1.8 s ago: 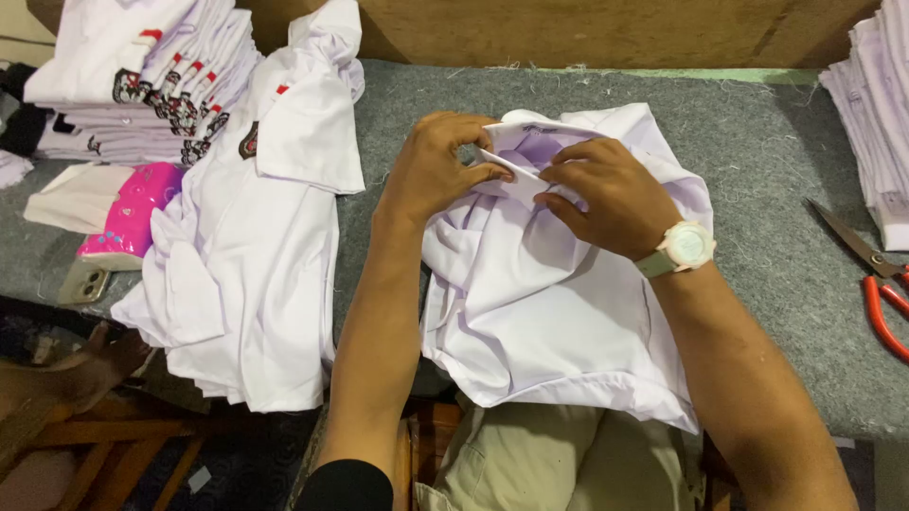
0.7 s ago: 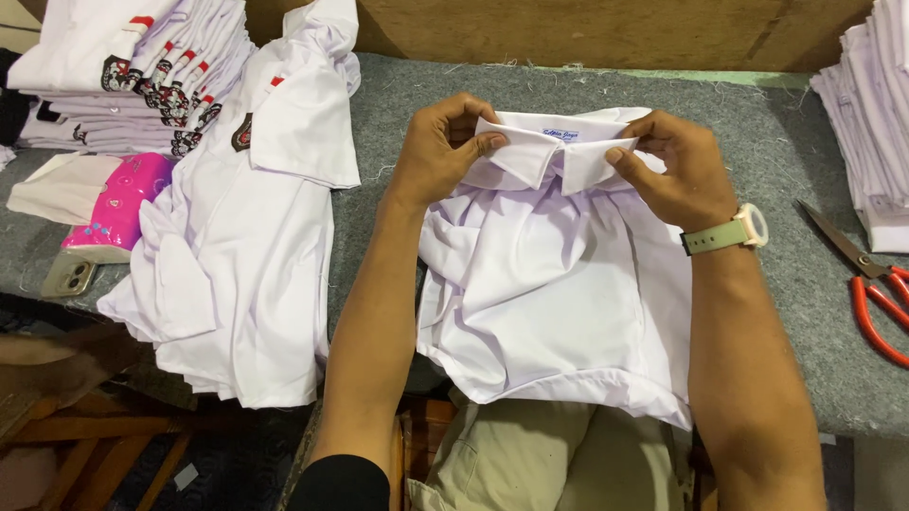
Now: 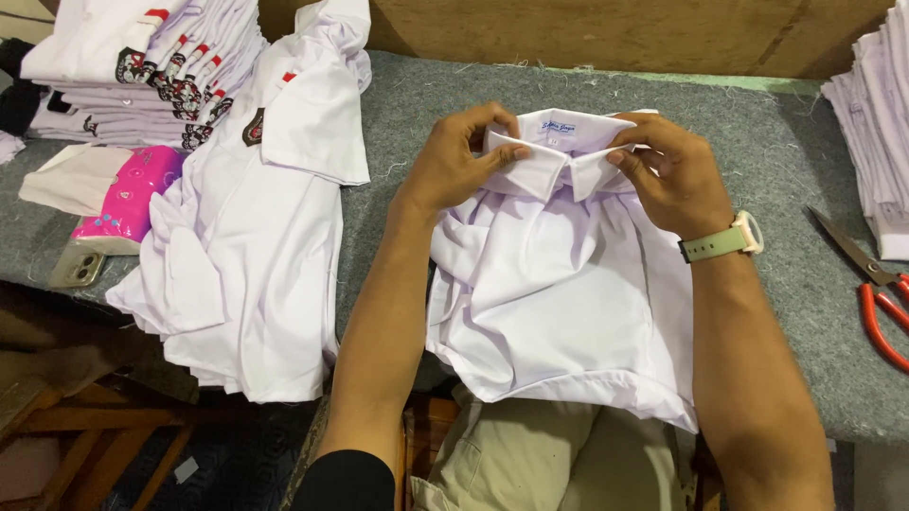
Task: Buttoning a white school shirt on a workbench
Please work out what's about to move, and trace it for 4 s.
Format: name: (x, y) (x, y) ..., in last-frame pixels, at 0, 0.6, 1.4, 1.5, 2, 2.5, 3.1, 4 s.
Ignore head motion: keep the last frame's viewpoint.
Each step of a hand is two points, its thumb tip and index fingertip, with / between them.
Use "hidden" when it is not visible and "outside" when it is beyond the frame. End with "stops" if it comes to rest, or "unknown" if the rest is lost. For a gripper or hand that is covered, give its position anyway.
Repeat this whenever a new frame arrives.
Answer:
left hand: (531, 151)/(517, 137) (528, 147)/(514, 134) (551, 181)/(547, 167) (549, 180)/(544, 172) (547, 184)/(545, 175) (550, 170)/(546, 125) (529, 140)/(526, 130) (517, 135)/(505, 134)
right hand: (612, 151)/(611, 145) (631, 146)/(635, 135) (586, 167)/(614, 125) (571, 190)/(582, 147) (572, 190)/(577, 160) (579, 168)/(588, 153) (622, 154)/(614, 134) (621, 174)/(623, 158)

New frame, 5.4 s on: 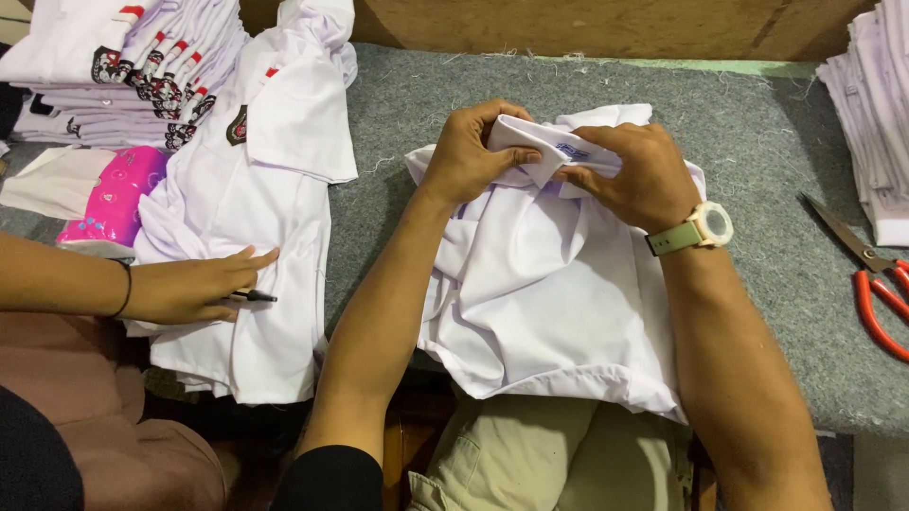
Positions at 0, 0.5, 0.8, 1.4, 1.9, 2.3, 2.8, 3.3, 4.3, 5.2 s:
left hand: (544, 158)/(532, 123) (543, 169)/(541, 139) (536, 169)/(545, 142) (554, 188)/(555, 152) (546, 158)/(547, 144) (521, 132)/(522, 108) (518, 129)/(540, 124) (521, 143)/(539, 127) (512, 143)/(512, 122) (504, 116)/(499, 103)
right hand: (562, 171)/(572, 133) (565, 180)/(568, 155) (563, 172)/(570, 165) (569, 178)/(570, 159) (569, 175)/(567, 145) (582, 147)/(584, 132) (562, 145)/(557, 137) (552, 152)/(532, 139) (555, 148)/(578, 89) (589, 121)/(612, 92)

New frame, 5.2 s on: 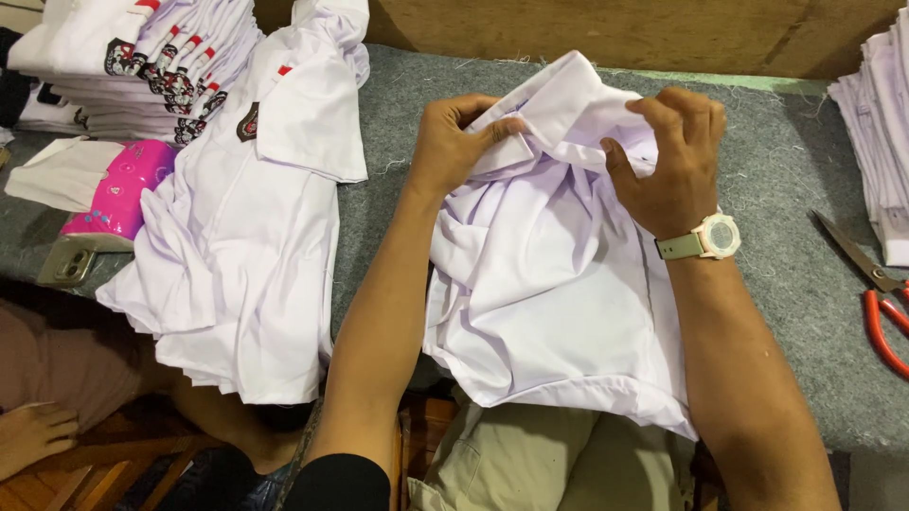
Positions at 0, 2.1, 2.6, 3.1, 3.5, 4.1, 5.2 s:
white short-sleeved school shirt with pocket badge: (558, 263) (501, 510) (428, 482) (557, 330) (562, 285) (557, 298) (539, 345)
left hand: (524, 126)/(519, 113) outside (91, 442)/(103, 430) (288, 150)/(238, 155) (383, 236)/(367, 173) (270, 313)/(274, 309) (159, 255)/(183, 254)

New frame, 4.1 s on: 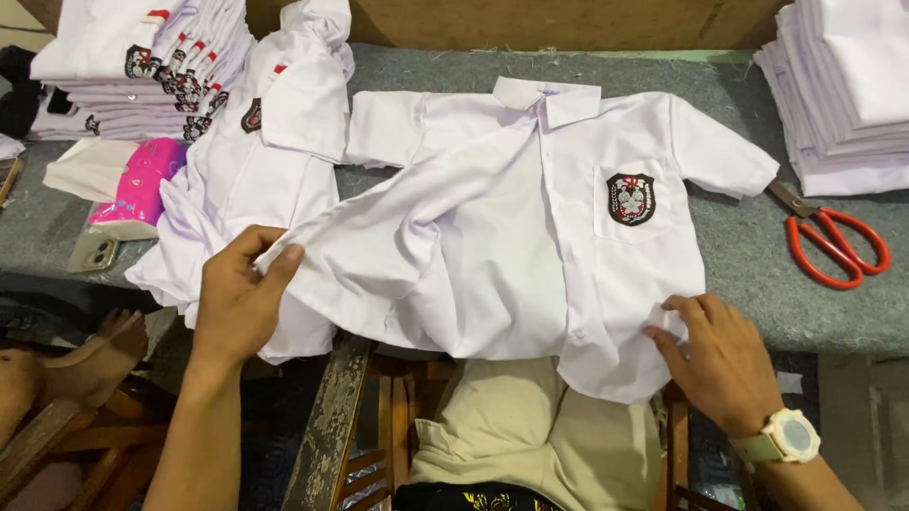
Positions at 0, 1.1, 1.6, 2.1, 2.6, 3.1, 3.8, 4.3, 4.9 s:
white short-sleeved school shirt with pocket badge: (533, 234) (519, 268) (539, 252) (556, 260) (539, 240) (542, 237) (551, 211) (551, 211) (550, 224)
left hand: (298, 249)/(299, 249) (207, 203)/(225, 204) (272, 277)/(276, 277) (464, 471)/(447, 442) (443, 225)/(450, 204) (386, 100)/(386, 93) (476, 298)/(483, 281) (345, 364)/(401, 347) (398, 187)/(400, 196)

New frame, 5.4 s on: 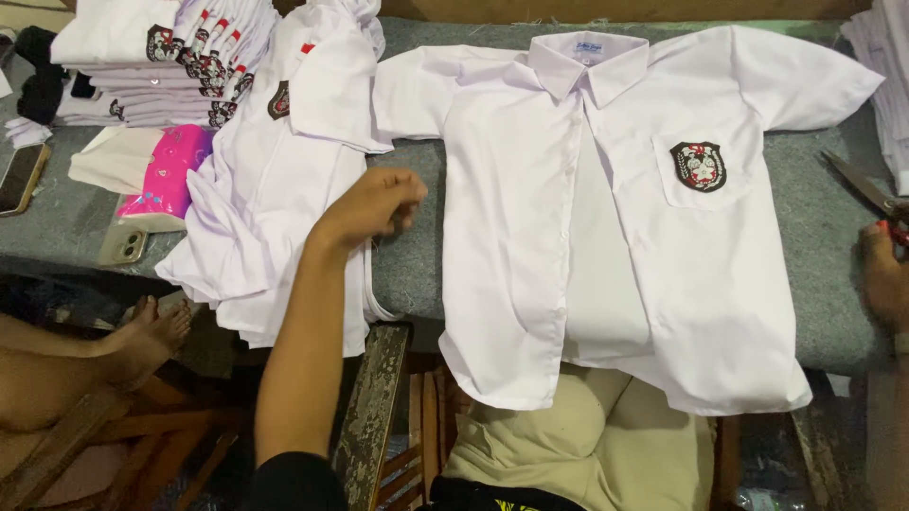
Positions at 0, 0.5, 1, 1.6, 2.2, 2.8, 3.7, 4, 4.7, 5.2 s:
white short-sleeved school shirt with pocket badge: (614, 220) (614, 220) (614, 220) (624, 236) (624, 242) (635, 253) (618, 227) (615, 223) (613, 229) (612, 231)
left hand: (424, 196)/(407, 210) (393, 415)/(415, 362) (449, 385)/(449, 335) (449, 381)/(449, 362) (432, 402)/(435, 391) (441, 423)/(447, 412) (559, 224)/(563, 196) (586, 100)/(584, 103) (580, 105)/(582, 113) (646, 179)/(679, 170)

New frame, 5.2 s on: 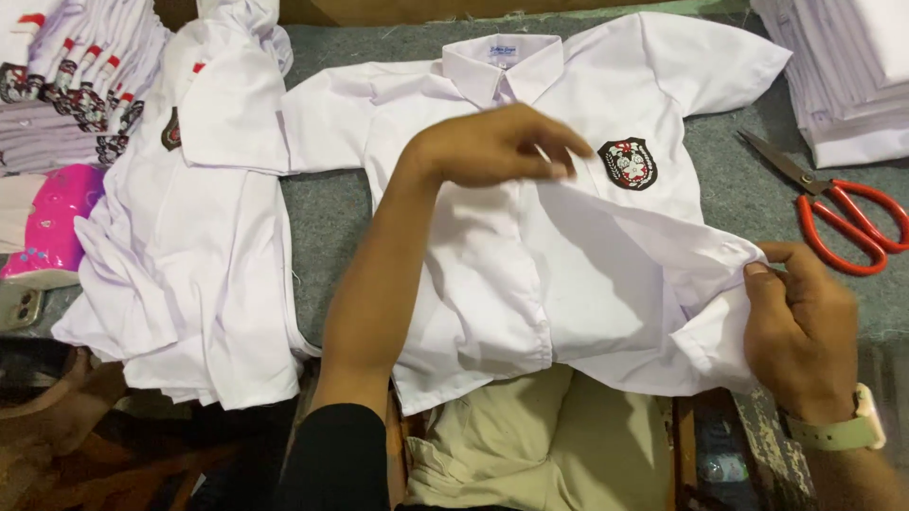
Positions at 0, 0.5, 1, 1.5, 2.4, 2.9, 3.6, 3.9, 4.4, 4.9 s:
left hand: (550, 180)/(583, 167) (493, 145)/(495, 148) (489, 134)/(492, 143) (538, 177)/(539, 186) (538, 387)/(534, 376) (475, 437)/(505, 397) (506, 84)/(502, 72) (515, 75)/(508, 74) (459, 30)/(443, 40) (459, 51)/(455, 42)
right hand: (754, 269)/(743, 264) (778, 260)/(775, 248) (767, 251)/(762, 241) (772, 247)/(766, 238) (768, 243)/(760, 239) (768, 250)/(760, 239) (609, 362)/(637, 314) (608, 344)/(623, 326) (589, 86)/(604, 86) (547, 44)/(557, 54)

